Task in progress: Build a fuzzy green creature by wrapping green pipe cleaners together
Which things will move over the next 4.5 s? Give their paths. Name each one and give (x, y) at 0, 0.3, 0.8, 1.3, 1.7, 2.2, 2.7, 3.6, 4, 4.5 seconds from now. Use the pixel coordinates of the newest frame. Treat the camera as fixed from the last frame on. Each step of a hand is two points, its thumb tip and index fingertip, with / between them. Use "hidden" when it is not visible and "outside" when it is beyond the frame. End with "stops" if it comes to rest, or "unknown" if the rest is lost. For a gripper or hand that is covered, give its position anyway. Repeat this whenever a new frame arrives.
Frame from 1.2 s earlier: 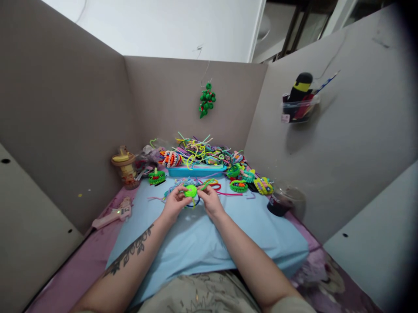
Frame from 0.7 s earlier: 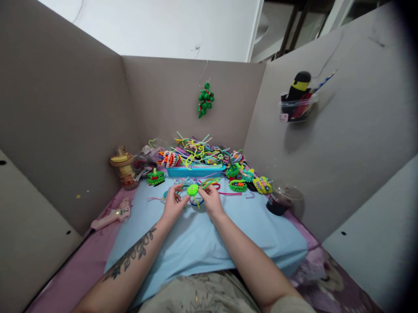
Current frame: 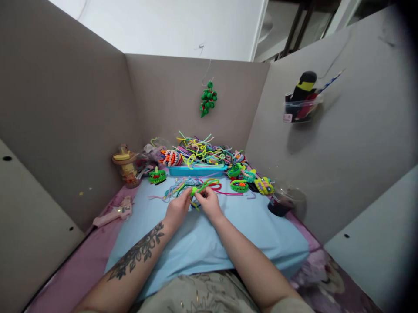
green pipe cleaner creature: (194, 191) (193, 190) (192, 189) (188, 190) (184, 187) (186, 189) (186, 190) (190, 194) stops
left hand: (189, 199)/(192, 189) (184, 194)/(181, 184) (191, 196)/(186, 184) (193, 198)/(190, 191) (187, 193)/(183, 187) (188, 194)/(186, 188) (189, 194)/(186, 189) (192, 198)/(190, 191) (188, 195)/(185, 199) (186, 194)/(187, 195)
right hand: (196, 193)/(200, 197) (198, 191)/(201, 192) (199, 190)/(201, 190) (195, 193)/(197, 193) (208, 186)/(213, 183) (212, 185)/(212, 183) (209, 186)/(205, 185) (195, 199)/(192, 199) (192, 200)/(190, 200) (195, 199)/(190, 196)

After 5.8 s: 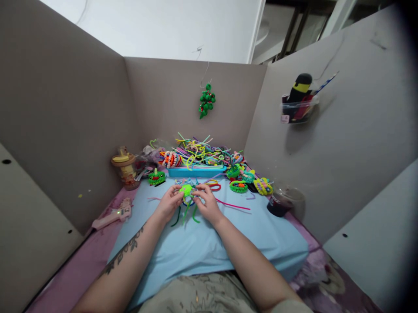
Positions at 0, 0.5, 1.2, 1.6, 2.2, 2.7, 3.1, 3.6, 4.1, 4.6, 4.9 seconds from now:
green pipe cleaner creature: (187, 191) (188, 192) (188, 193) (186, 190) (180, 188) (176, 187) (186, 189) (191, 196) (191, 198) (194, 192) (194, 191)
left hand: (184, 193)/(181, 189) (191, 201)/(184, 192) (193, 202)/(184, 194) (190, 198)/(181, 192) (181, 192)/(174, 188) (179, 189)/(171, 188) (185, 194)/(178, 191) (190, 199)/(184, 195) (190, 200)/(186, 196) (187, 197)/(184, 194) (193, 202)/(195, 194)
right hand: (195, 198)/(191, 195) (196, 196)/(195, 195) (194, 197)/(192, 197) (200, 192)/(196, 191) (193, 201)/(192, 200) (210, 188)/(215, 179) (195, 196)/(192, 191) (194, 197)/(198, 201) (197, 194)/(198, 193) (201, 189)/(204, 195) (197, 192)/(199, 197)

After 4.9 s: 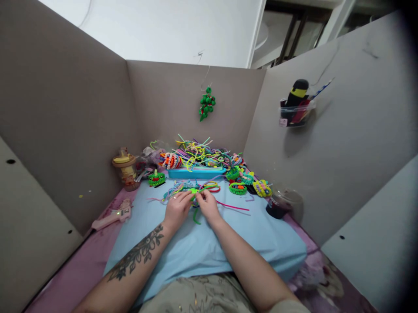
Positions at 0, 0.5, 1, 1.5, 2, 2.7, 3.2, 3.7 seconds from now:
green pipe cleaner creature: (194, 192) (194, 193) (194, 197) (194, 195) (183, 189) (181, 191) (183, 192) (187, 194)
left hand: (193, 203)/(195, 196) (189, 202)/(196, 195) (186, 202)/(194, 195) (188, 194)/(187, 190) (182, 190)/(178, 184) (182, 193)/(177, 187) (183, 194)/(180, 188) (186, 196)/(184, 188)
right hand: (197, 193)/(199, 199) (196, 194)/(199, 199) (194, 194)/(194, 196) (199, 191)/(199, 194) (193, 193)/(191, 191) (188, 194)/(185, 195) (192, 191)/(190, 190) (191, 191)/(193, 196)

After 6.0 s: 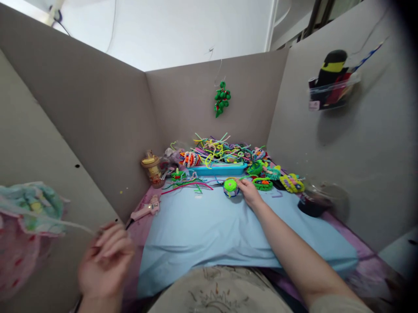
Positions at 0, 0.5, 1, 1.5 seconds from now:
green pipe cleaner creature: (230, 186) (230, 187) (229, 187) (239, 179)
white cable: (69, 224) (116, 248) (157, 268) (180, 165)
right hand: (236, 181)/(237, 186) (236, 181)/(235, 185) (234, 181)/(233, 185) (224, 202)/(209, 195)

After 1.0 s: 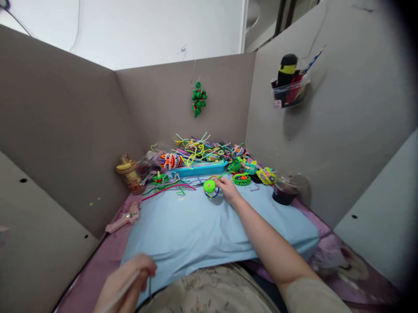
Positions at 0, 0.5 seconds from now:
green pipe cleaner creature: (210, 187) (213, 179)
white cable: (127, 287) (149, 170)
left hand: (149, 269)/(151, 275) (164, 161)/(170, 166)
right hand: (215, 181)/(214, 185) (198, 204)/(185, 199)

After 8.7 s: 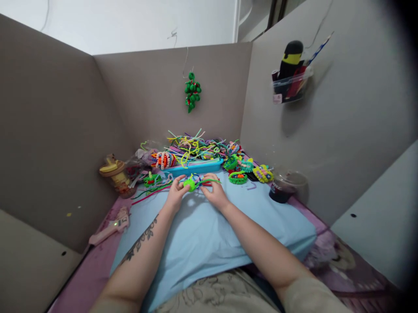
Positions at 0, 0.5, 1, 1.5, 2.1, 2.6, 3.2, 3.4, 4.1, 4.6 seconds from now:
green pipe cleaner creature: (189, 184) (194, 188) (195, 188) (197, 181) (195, 184) (198, 186) (194, 187) (194, 187) (190, 185) (191, 185)
left hand: (190, 185)/(185, 176) (195, 189)/(192, 179) (195, 188)/(190, 179) (199, 188)/(190, 178) (198, 187)/(193, 180) (196, 189)/(188, 181) (200, 192)/(195, 183) (198, 191)/(191, 182) stops
right hand: (203, 186)/(200, 182) (201, 184)/(200, 185) (202, 185)/(200, 186) (204, 180)/(203, 181) (201, 183)/(201, 183) (204, 184)/(202, 184) (202, 186)/(200, 187) (201, 185)/(201, 186) (211, 179)/(210, 174) (208, 183)/(205, 183)

